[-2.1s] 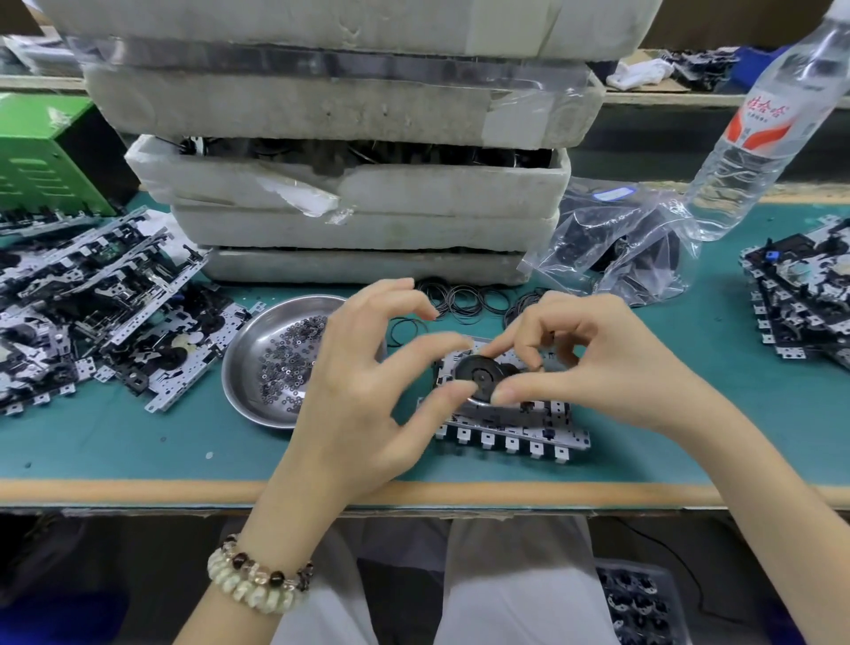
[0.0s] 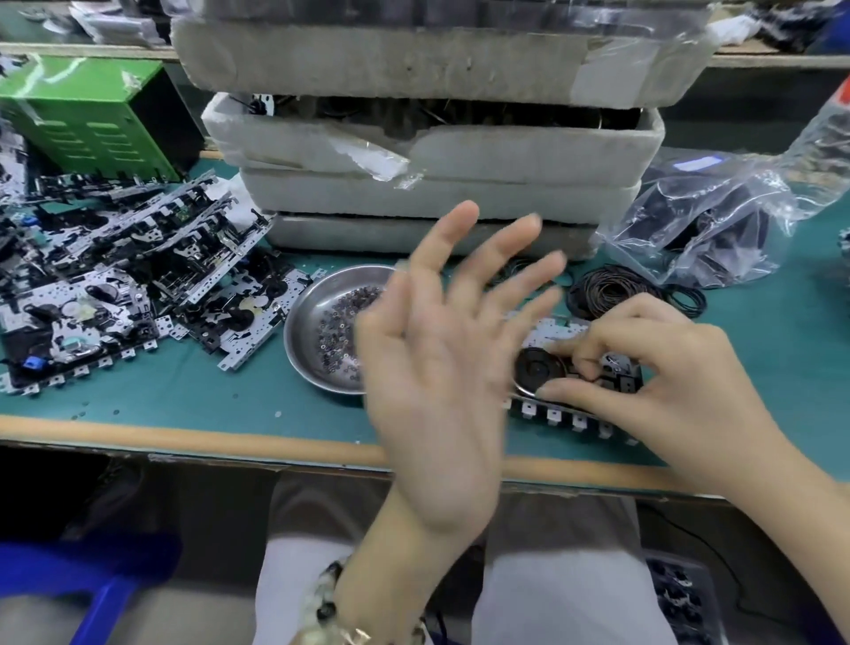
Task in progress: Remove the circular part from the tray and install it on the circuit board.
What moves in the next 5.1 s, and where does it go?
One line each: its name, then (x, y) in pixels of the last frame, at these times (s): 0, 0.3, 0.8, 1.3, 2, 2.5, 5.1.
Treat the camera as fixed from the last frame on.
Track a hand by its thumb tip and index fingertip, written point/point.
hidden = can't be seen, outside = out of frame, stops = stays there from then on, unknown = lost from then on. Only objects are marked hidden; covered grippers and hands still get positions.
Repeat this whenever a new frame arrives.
metal cassette mechanism board: (568, 379) (568, 379) (577, 375) (579, 375) (577, 371) (576, 352) (503, 395)
thin black rubber belt: hidden hidden (575, 360) (568, 350) (563, 349) (558, 333) hidden
left hand: (441, 251)/(497, 208) (544, 376)/(538, 349) (549, 403)/(533, 382) (557, 407)/(534, 383) (562, 388)/(502, 372) (565, 398)/(528, 293) (373, 318)/(408, 288)
right hand: (544, 385)/(593, 384) (559, 385)/(590, 388) (603, 367)/(602, 335) (611, 355)/(600, 326) (672, 375)/(693, 426) (669, 368)/(679, 419) (435, 293)/(443, 298)

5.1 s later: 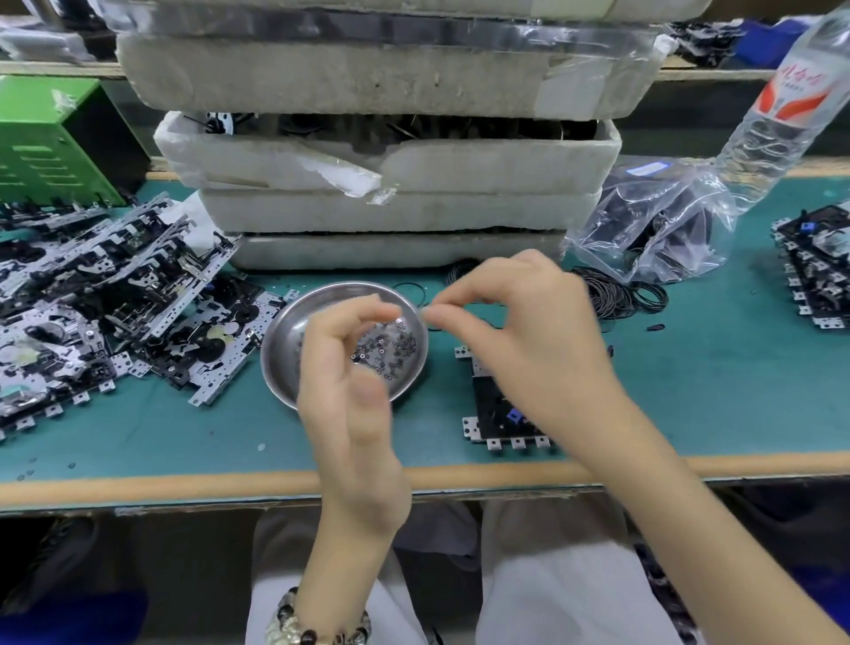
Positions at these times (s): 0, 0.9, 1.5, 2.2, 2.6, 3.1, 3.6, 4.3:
metal cassette mechanism board: (509, 406) (553, 394) (556, 396) (549, 392) (546, 403) (736, 370) (739, 318) (739, 318)
left hand: (371, 339)/(399, 304) (582, 440)/(537, 337) (586, 445)/(538, 339) (582, 444)/(525, 334) (598, 478)/(540, 338) (601, 465)/(537, 347) (598, 447)/(540, 348) (538, 400)/(511, 341)
right hand: (421, 306)/(429, 311) (566, 388)/(587, 404) (572, 393)/(576, 388) (603, 420)/(629, 360) (587, 384)/(599, 383) (784, 350)/(800, 347) (681, 327)/(688, 318) (615, 300)/(610, 299)

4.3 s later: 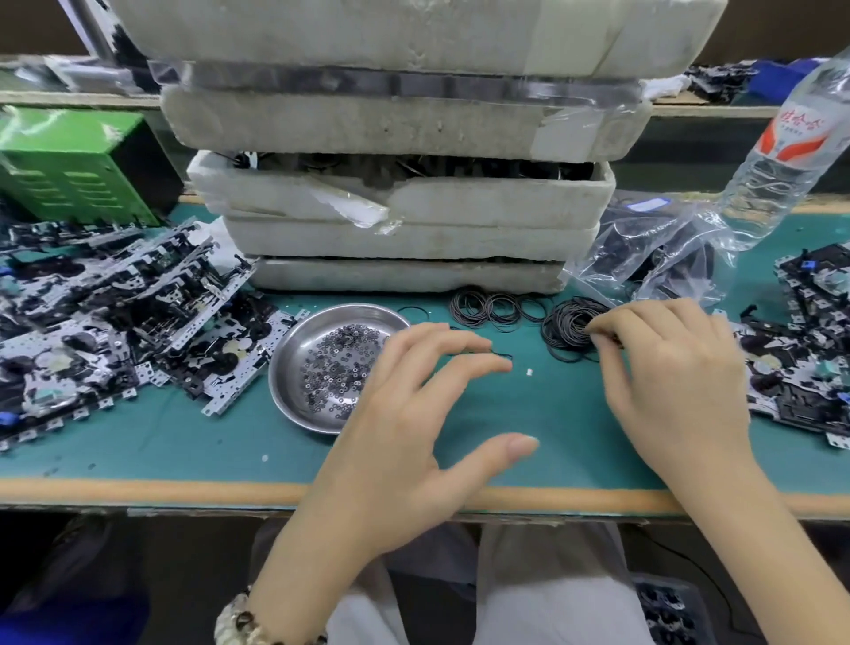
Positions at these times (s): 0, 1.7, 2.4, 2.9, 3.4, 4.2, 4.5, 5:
metal cassette mechanism board: hidden hidden hidden (586, 371) (552, 427) (549, 412) stops

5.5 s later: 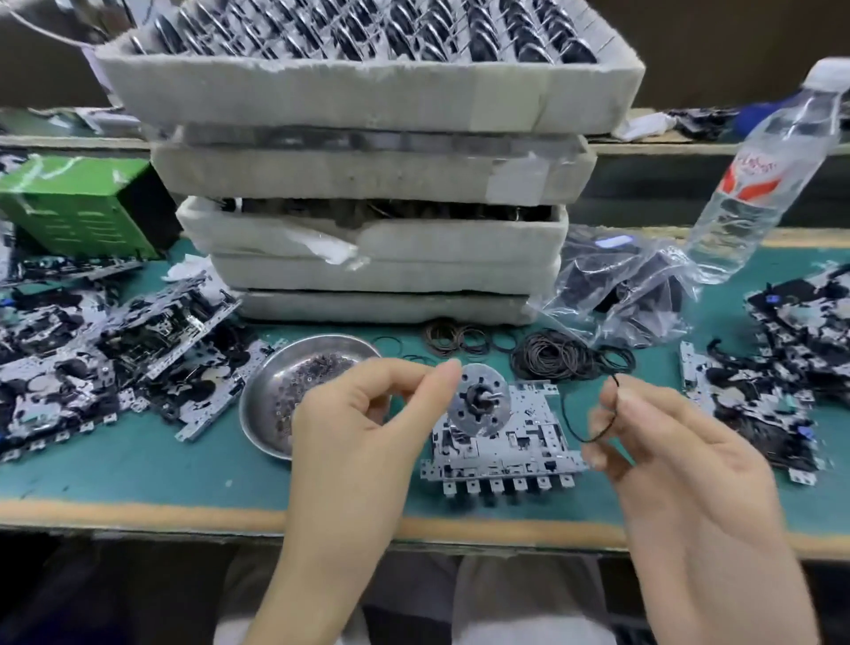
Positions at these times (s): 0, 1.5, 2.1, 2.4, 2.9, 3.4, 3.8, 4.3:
round black and silver flywheel: (478, 399) (526, 417) (473, 417) (471, 423) (471, 429) (471, 435) (473, 443) (473, 446)
thin black rubber belt: (588, 407) (530, 421) (476, 424) (471, 438) (494, 437) (514, 435) (501, 420) (480, 407)
left hand: (459, 368)/(463, 394) (494, 382)/(481, 383) (420, 379)/(429, 397) (445, 396)/(429, 399) (470, 427)/(470, 449) (483, 434)/(462, 451) (486, 441)/(471, 445) (488, 444)/(473, 442)
right hand: (644, 419)/(597, 406) (536, 418)/(585, 416) (474, 413)/(522, 412) (474, 427)/(526, 421) (477, 450)/(522, 455) (546, 437)/(540, 409) (531, 419)/(529, 393) (515, 391)/(498, 384)

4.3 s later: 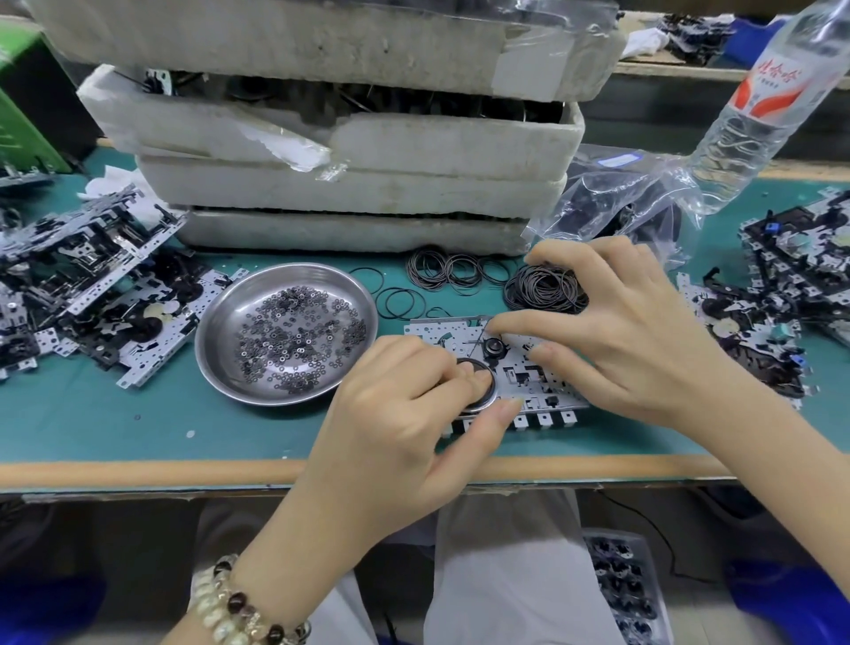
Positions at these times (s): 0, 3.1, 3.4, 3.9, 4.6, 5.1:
metal cassette mechanism board: (502, 372) (502, 372) (493, 387) stops
left hand: (498, 378)/(474, 378) (227, 296)/(227, 285) (504, 399)/(474, 329) (520, 429)/(484, 328) (521, 432)/(484, 334) (524, 433)/(481, 336)
right hand: (523, 322)/(497, 316) (289, 294)/(296, 298) (507, 317)/(513, 320) (511, 384)/(518, 392) (498, 380)/(524, 395) (499, 388)/(523, 388)

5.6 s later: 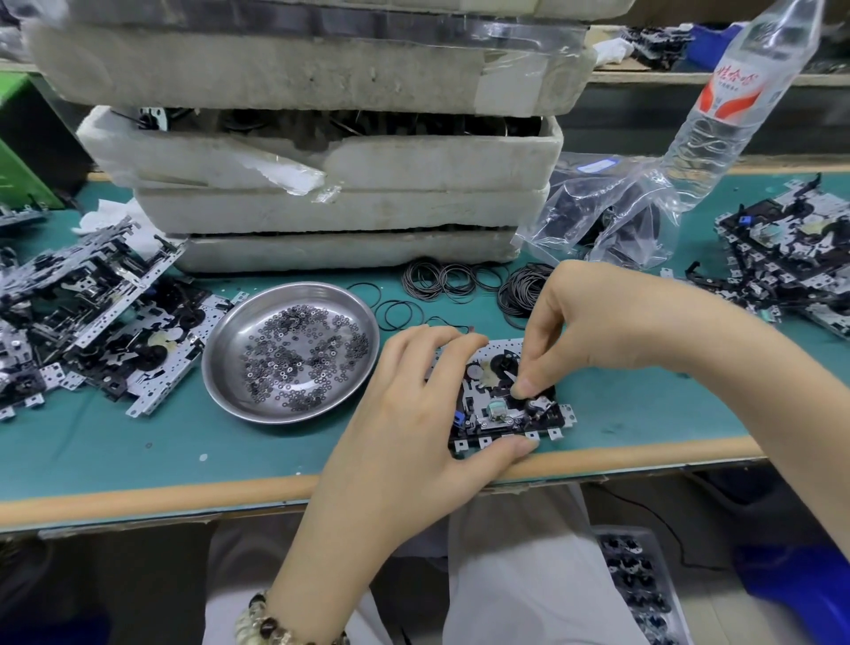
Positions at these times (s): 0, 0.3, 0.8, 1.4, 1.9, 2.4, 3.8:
left hand: (530, 434)/(480, 344) (526, 440)/(484, 347) (514, 431)/(475, 355) (521, 430)/(477, 367) (529, 461)/(502, 340) (465, 393)/(437, 269) (427, 378)/(425, 305)
right hand: (499, 402)/(513, 384) (508, 365)/(544, 365) (553, 420)/(562, 403) (528, 385)/(531, 388) (515, 391)/(535, 410) (478, 474)/(452, 329) (598, 295)/(605, 297)

